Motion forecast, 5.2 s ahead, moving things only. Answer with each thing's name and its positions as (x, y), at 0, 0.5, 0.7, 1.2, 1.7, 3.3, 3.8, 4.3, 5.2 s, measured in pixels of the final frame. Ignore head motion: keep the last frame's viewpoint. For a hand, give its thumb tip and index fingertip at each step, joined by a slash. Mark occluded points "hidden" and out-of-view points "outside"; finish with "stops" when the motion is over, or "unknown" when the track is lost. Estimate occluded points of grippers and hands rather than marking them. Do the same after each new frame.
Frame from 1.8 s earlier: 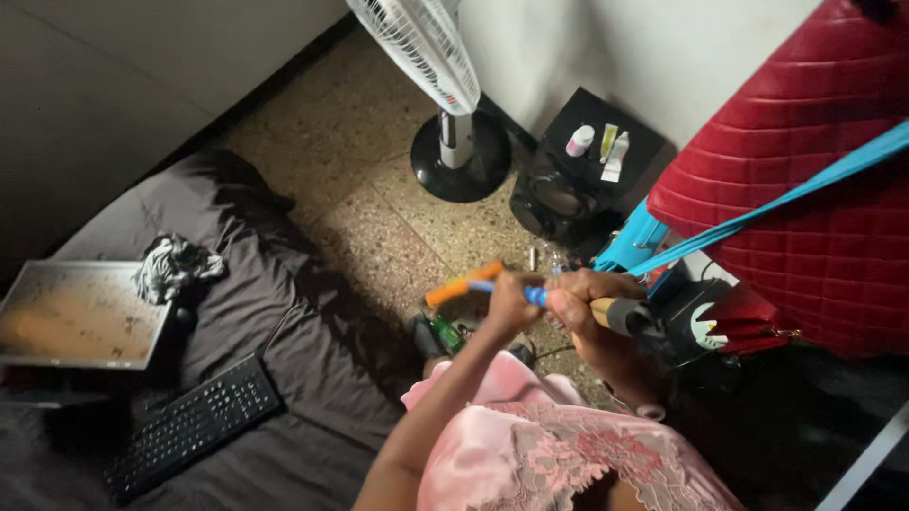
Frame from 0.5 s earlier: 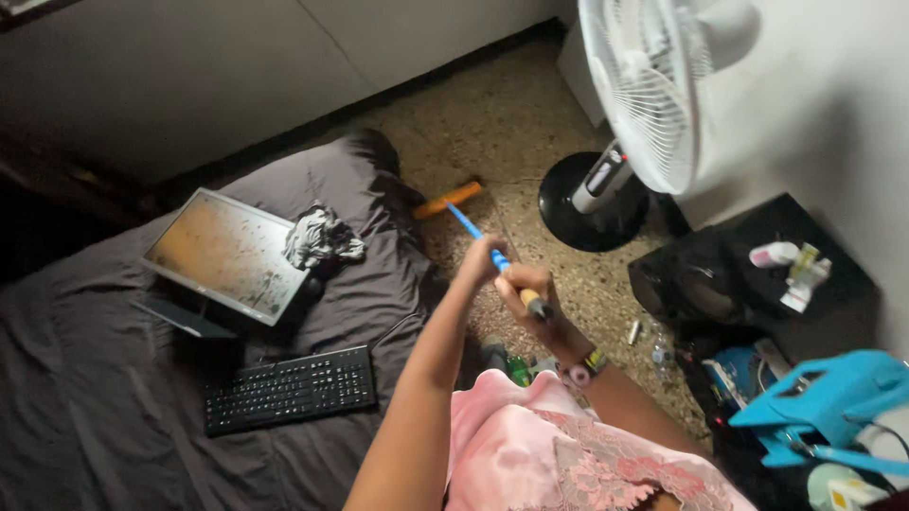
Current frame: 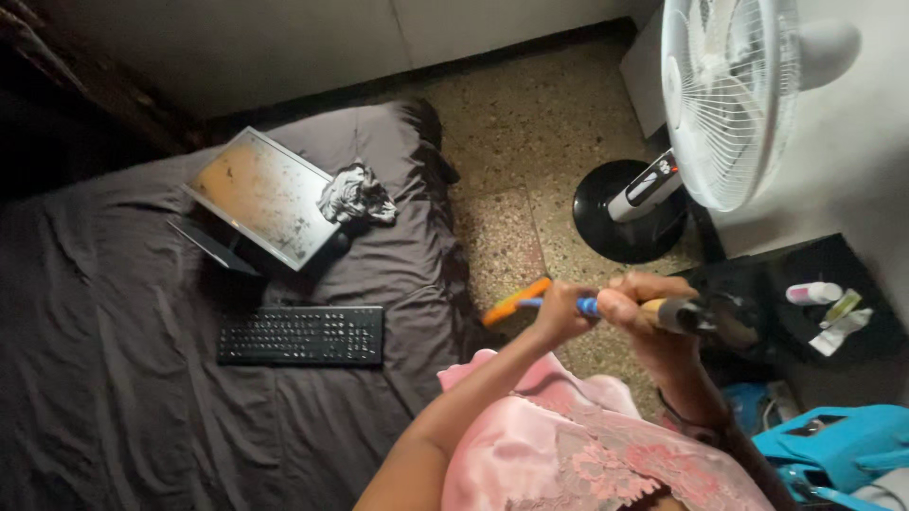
broom with orange head and blue striped handle: (540, 302) (556, 290) (588, 334) (555, 300) (501, 221) (529, 246) (607, 399) (570, 318) (627, 485)
black and white striped cloth: (357, 196) (357, 196) (357, 196) (357, 196) (349, 219) (422, 212) stops
left hand: (598, 311)/(593, 308) (583, 301)/(578, 297) (636, 329)/(628, 318) (483, 276)/(465, 264) (368, 221)/(320, 212) (550, 235)/(548, 231) (646, 364)/(635, 365) (597, 322)/(593, 322) (647, 462)/(638, 454)
right hand: (604, 298)/(615, 313) (598, 352)/(620, 366) (674, 363)/(689, 381) (545, 265)/(556, 278) (500, 180)/(512, 194) (573, 269)/(575, 263) (696, 408)/(724, 422) (617, 409)/(628, 406) outside

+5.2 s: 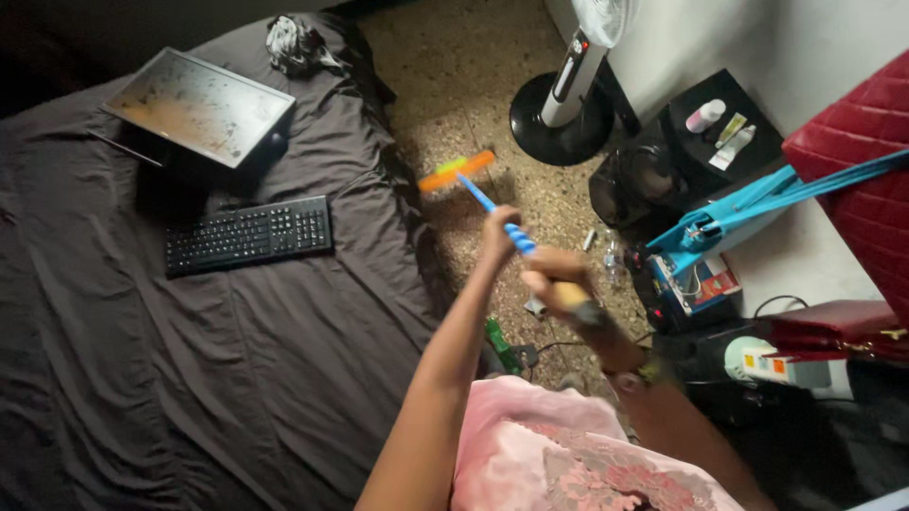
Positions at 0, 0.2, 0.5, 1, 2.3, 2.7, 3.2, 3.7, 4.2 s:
broom with orange head and blue striped handle: (491, 210) (500, 242) (577, 331) (628, 290) (632, 210) (617, 196) (615, 207) (608, 177) (574, 164)
thin black keyboard cable: (355, 185) (355, 185) (355, 185) (355, 185) (355, 185) (355, 185) (413, 123) (382, 151) (273, 211)
left hand: (527, 224)/(520, 222) (524, 251)/(520, 258) (626, 330)/(601, 337) (666, 284)/(653, 285) (491, 229)/(486, 232) (464, 190)/(429, 190) (480, 173)/(476, 171) (433, 182)/(452, 181) (252, 205)/(260, 200)
right hand: (529, 278)/(540, 281) (525, 330)/(546, 336) (654, 404)/(674, 407) (779, 409)/(784, 411) (640, 161)/(645, 167) (633, 158)/(641, 161) (636, 173)/(644, 174) (618, 128)/(628, 128) (574, 106)/(580, 108)

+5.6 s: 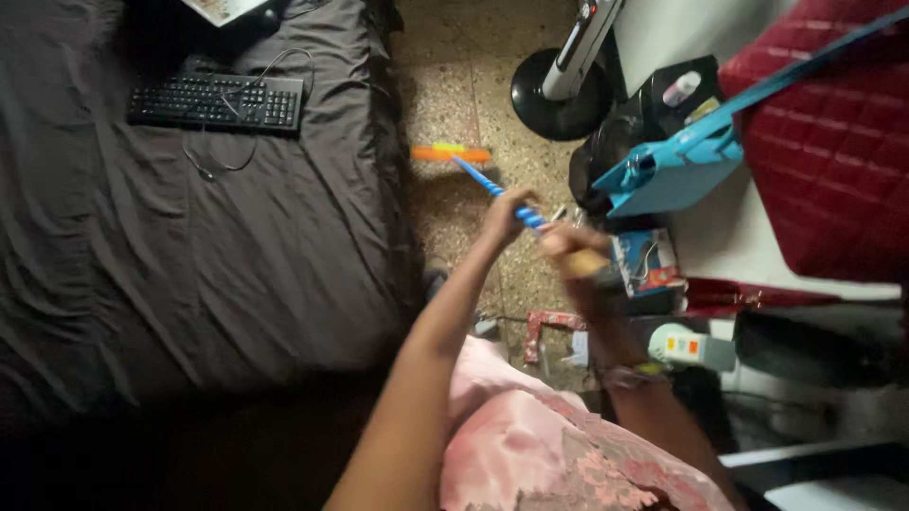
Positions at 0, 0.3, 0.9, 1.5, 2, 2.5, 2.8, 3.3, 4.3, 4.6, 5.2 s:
broom with orange head and blue striped handle: (496, 190) (511, 271) (622, 300) (630, 330) (623, 253) (648, 245) (629, 250) (725, 284) (640, 230) (674, 237) (629, 224)
left hand: (535, 209)/(540, 199) (545, 298)/(535, 290) (646, 325)/(635, 321) (646, 381)/(635, 371) (619, 306)/(616, 297) (627, 296)/(624, 289) (611, 301)/(599, 287) (691, 311)/(692, 300) (624, 265)/(627, 257) (646, 265)/(635, 254) (626, 251)/(632, 243)
right hand: (553, 236)/(548, 236) (556, 351)/(572, 360) (691, 427)/(698, 441) (751, 463)/(747, 482) (659, 340)/(654, 339) (716, 326)/(708, 343) (664, 304)/(659, 323) (821, 287)/(807, 309) (689, 248)/(691, 270) (772, 231)/(764, 256) (672, 226)/(671, 241)

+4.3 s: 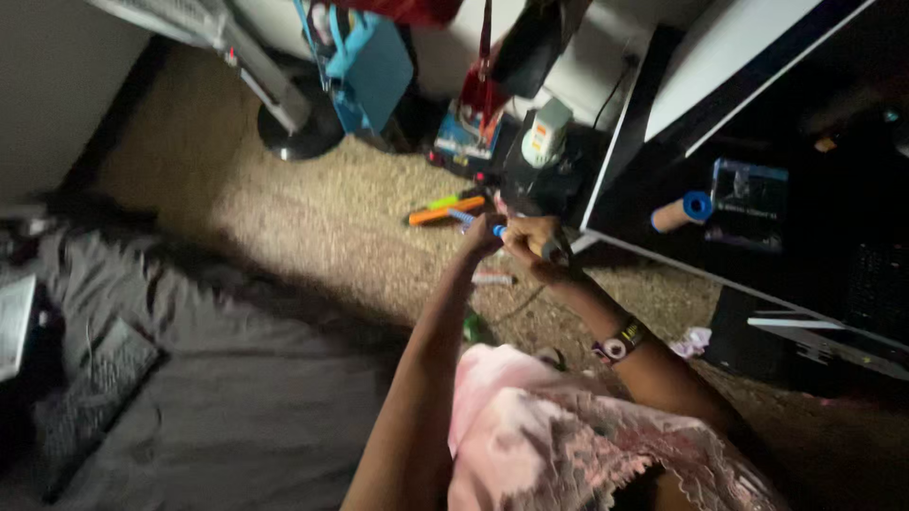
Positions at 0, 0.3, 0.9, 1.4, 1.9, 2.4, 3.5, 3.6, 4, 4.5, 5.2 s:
broom with orange head and blue striped handle: (480, 224) (493, 223) (468, 230) (504, 220) (491, 269) (496, 264) (459, 255) (466, 268) (514, 358) (433, 333) (448, 387)
left hand: (515, 234)/(511, 226) (515, 237)/(503, 234) (500, 230)/(500, 218) (528, 215)/(521, 204) (531, 257)/(526, 244) (527, 256)/(518, 247) (500, 251)/(493, 242) (505, 265)/(496, 257) (535, 324)/(521, 328) (450, 303)/(455, 307) (475, 347)/(466, 347)
right hand: (496, 239)/(517, 249) (513, 192)/(535, 206) (476, 227)/(490, 234) (514, 199)/(531, 216) (506, 270)/(522, 275) (515, 284)/(528, 294) (457, 302)/(478, 303) (467, 320)/(492, 319) (510, 345)/(536, 360) (473, 411)/(489, 398) (427, 429)/(449, 428)

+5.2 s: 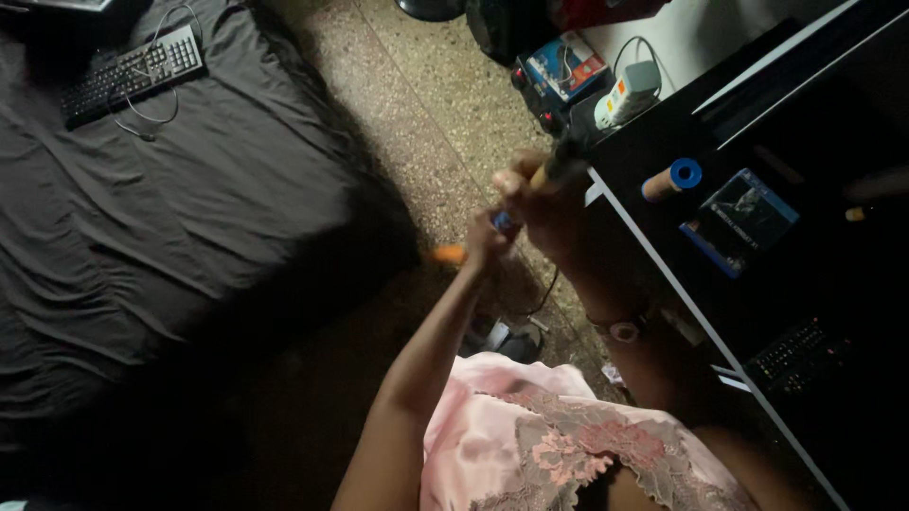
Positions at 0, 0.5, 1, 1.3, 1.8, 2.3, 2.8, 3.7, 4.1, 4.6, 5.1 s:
broom with orange head and blue striped handle: (497, 221) (470, 279) (493, 205) (428, 152) (492, 228) (467, 130) (462, 198) (337, 215) (342, 212) (309, 212) (309, 212)
left hand: (518, 225)/(509, 226) (485, 266)/(486, 273) (504, 180)/(510, 195) (438, 144)/(443, 147) (512, 206)/(507, 205) (481, 113)/(480, 118) (459, 163)/(463, 165) (333, 178)/(323, 172) (346, 173)/(337, 177) (438, 210)/(437, 217) (480, 288)/(478, 288)
right hand: (498, 195)/(515, 203) (441, 254)/(456, 257) (454, 201)/(471, 202) (433, 188)/(446, 186) (493, 203)/(503, 191) (468, 113)/(491, 116) (424, 146)/(442, 146) (399, 202)/(403, 180) (445, 208)/(450, 196) (499, 239)/(502, 236) (506, 274)/(508, 277)

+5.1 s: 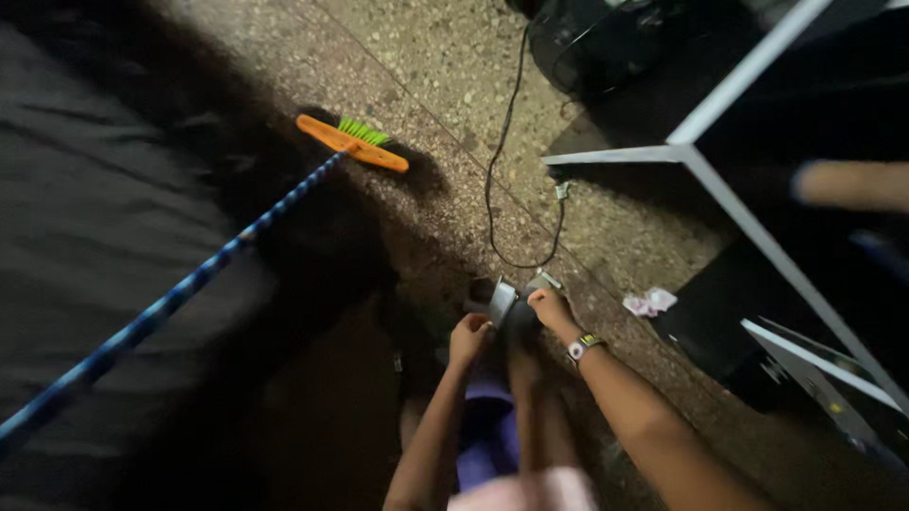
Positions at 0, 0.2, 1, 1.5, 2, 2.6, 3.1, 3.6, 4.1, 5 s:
broom with orange head and blue striped handle: (206, 270) (206, 270) (206, 270) (206, 270) (206, 270) (206, 270) (206, 270) (206, 270) (452, 189) (532, 171)
black power cord with plug: (490, 206) (490, 206) (509, 219) (590, 241) (602, 265) (799, 39) (606, 90) stops
left hand: (491, 320)/(486, 314) (492, 307)/(488, 300) (501, 315)/(479, 288) (560, 304)/(553, 292) (557, 260)/(548, 242) (616, 123)/(620, 114) (570, 181)/(573, 173) (381, 305)/(335, 306) (449, 249)/(435, 234) (602, 185)/(580, 207)
right hand: (523, 291)/(526, 292) (513, 266)/(516, 269) (494, 260)/(491, 263) (575, 246)/(569, 242) (567, 312)/(567, 307) (782, 3)/outside (653, 25)/(663, 21) (302, 354)/(256, 273) outside (720, 466)/(805, 420)

